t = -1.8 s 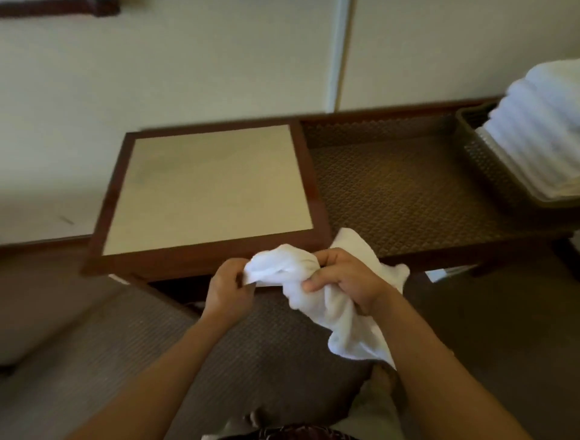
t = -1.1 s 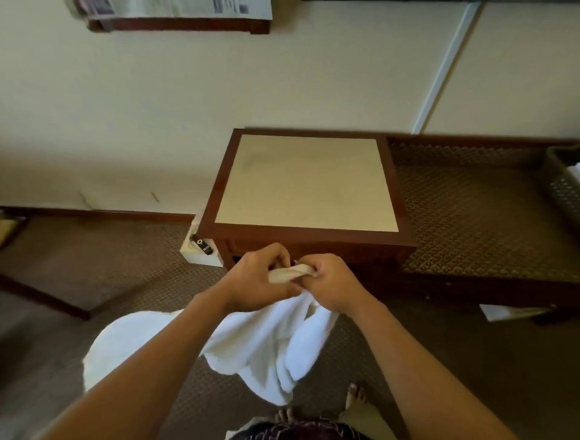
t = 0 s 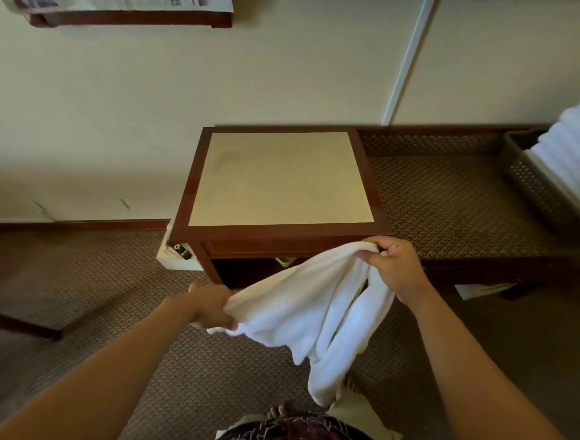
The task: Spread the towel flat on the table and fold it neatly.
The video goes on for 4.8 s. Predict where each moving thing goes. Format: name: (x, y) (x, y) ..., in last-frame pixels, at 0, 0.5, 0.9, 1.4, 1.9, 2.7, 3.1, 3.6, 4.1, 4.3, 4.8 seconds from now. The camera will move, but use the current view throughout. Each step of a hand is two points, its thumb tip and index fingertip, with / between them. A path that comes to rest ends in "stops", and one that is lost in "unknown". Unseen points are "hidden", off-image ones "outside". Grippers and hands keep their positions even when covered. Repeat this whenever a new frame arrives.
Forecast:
white towel: (313, 304) (301, 334) (293, 340) (299, 334) (301, 328) (296, 331) (293, 328) (318, 320) (315, 318) (308, 315) (291, 297)
left hand: (241, 324)/(238, 309) (270, 294)/(274, 306) (285, 296)/(283, 283) (293, 295)/(301, 297) (305, 275)/(307, 279) (297, 282)/(302, 280) (292, 298)/(293, 302) (306, 309)/(312, 305) (295, 304)/(302, 309) (277, 298)/(283, 295) (204, 256)/(209, 256)
right hand: (357, 254)/(354, 250) (322, 268)/(332, 282) (305, 290)/(309, 282) (305, 284)/(311, 273) (312, 278)/(310, 266) (300, 279)/(303, 266) (313, 282)/(314, 269) (325, 277)/(317, 262) (318, 267)/(317, 246) (325, 260)/(329, 239) (384, 249)/(379, 235)

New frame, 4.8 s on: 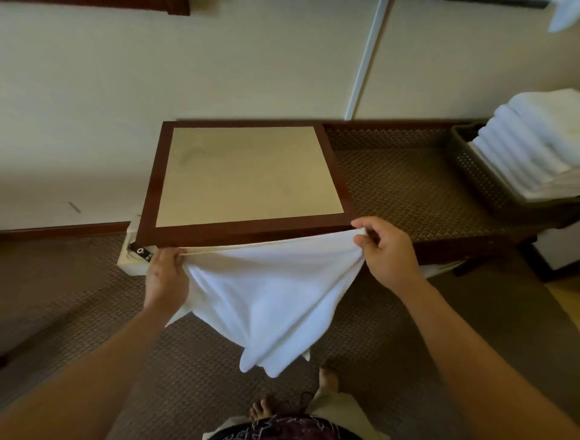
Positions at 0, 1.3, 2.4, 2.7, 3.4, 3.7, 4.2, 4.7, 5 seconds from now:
white towel: (272, 290) (271, 302) (273, 187) (275, 170) (272, 161) (272, 166) (261, 157) (255, 165) (255, 167)
left hand: (176, 256)/(182, 256) (184, 276)/(190, 278) (236, 134)/(219, 142) (244, 114)/(231, 120) (235, 110)/(232, 122) (217, 127)/(212, 134) (194, 131)/(196, 135) (189, 125)/(181, 124) (180, 114)/(175, 114)
right hand: (358, 237)/(352, 224) (356, 226)/(352, 217) (367, 141)/(366, 140) (347, 119)/(345, 122) (287, 116)/(286, 110) (244, 129)/(247, 121) stops

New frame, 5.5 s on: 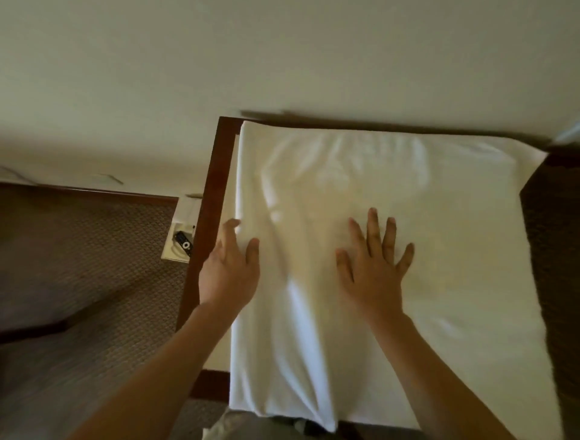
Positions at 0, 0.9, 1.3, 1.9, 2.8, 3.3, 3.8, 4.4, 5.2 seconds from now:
white towel: (385, 268) (385, 294) (392, 294) (394, 296) (394, 310) (388, 302) (386, 296) (388, 300) (383, 295)
left hand: (254, 238)/(240, 221) (226, 399)/(209, 402) (224, 411)/(221, 411) (231, 410)/(237, 414) (225, 393)/(207, 380) (214, 357)/(209, 352) (234, 358)/(209, 345) (210, 360)/(210, 355) (216, 408)/(212, 409)
right hand: (344, 251)/(355, 220) (487, 391)/(498, 371) (539, 424)/(529, 417) (556, 426)/(540, 424) (577, 413)/(558, 404) (562, 398)/(558, 405) (552, 393)/(542, 382) outside/(573, 393) outside/(536, 419)

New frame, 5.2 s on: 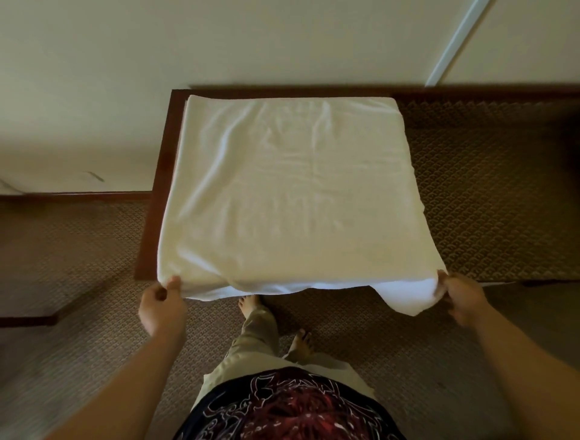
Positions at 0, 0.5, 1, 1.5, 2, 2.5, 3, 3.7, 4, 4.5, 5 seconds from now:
white towel: (295, 189) (294, 192) (292, 195) (292, 191) (287, 190) (272, 177) (277, 173) (284, 161) (289, 155) (292, 163) (301, 163)
left hand: (173, 275)/(172, 284) (163, 289)/(151, 278) (214, 250)/(193, 226) (219, 229)/(198, 209) (243, 153)/(231, 133) (205, 115)/(186, 100) (291, 104)/(281, 90) (297, 97)/(284, 84) (306, 92)/(297, 81) (278, 98)/(264, 86) (243, 118)/(232, 102)
right hand: (433, 288)/(432, 279) (451, 265)/(463, 260) (389, 251)/(404, 232) (341, 238)/(352, 214) (318, 163)/(330, 144) (296, 124)/(305, 111) (392, 92)/(396, 110) (408, 88)/(404, 95) (398, 85)/(408, 79) (353, 100)/(365, 85) (353, 100)/(366, 86)

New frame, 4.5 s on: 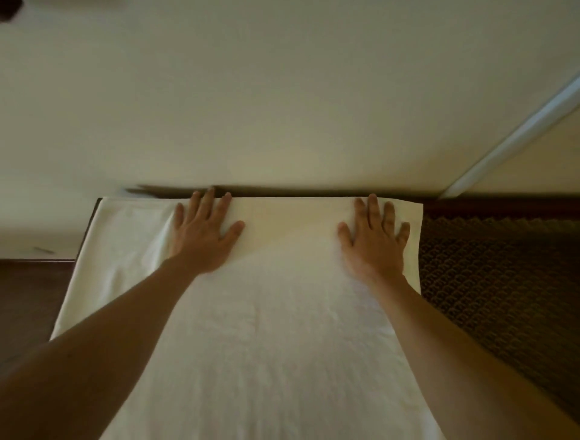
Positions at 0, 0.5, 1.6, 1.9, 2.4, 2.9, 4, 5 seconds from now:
white towel: (254, 318) (267, 321) (201, 368) (174, 380) (96, 439) (183, 412) (286, 313) (286, 322)
left hand: (238, 222)/(225, 195) (185, 254)/(177, 222) (100, 229)/(94, 230) (57, 219)/(53, 221) (2, 195)/(11, 195) (201, 201)/(212, 188) (242, 210)/(231, 207) (210, 227)/(207, 243)
right hand: (344, 224)/(362, 199) (345, 225)/(363, 200) (10, 395)/(51, 383) outside/(23, 377) outside (218, 386)/(198, 395) (373, 211)/(375, 227) (377, 233)/(382, 246)

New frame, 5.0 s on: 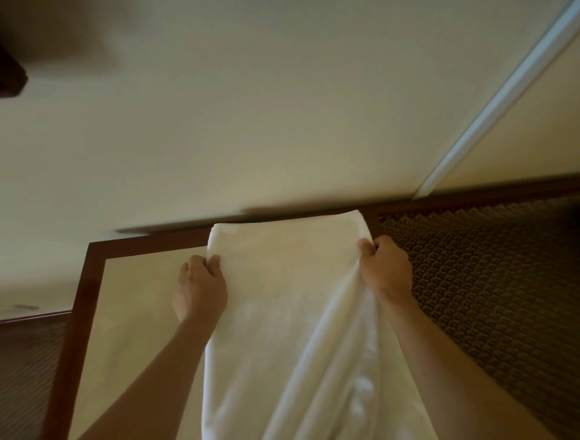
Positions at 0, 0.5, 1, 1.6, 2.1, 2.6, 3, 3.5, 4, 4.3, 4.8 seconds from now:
white towel: (295, 336) (298, 344) (302, 356) (306, 391) outside outside outside outside outside outside outside
left hand: (208, 255)/(207, 271) (211, 288)/(217, 310) (209, 293)/(211, 309) (218, 344)/(212, 350) outside outside outside outside outside outside outside
right hand: (365, 238)/(372, 249) (364, 282)/(375, 299) (383, 281)/(386, 292) (388, 316)/(397, 319) outside outside outside outside outside outside outside

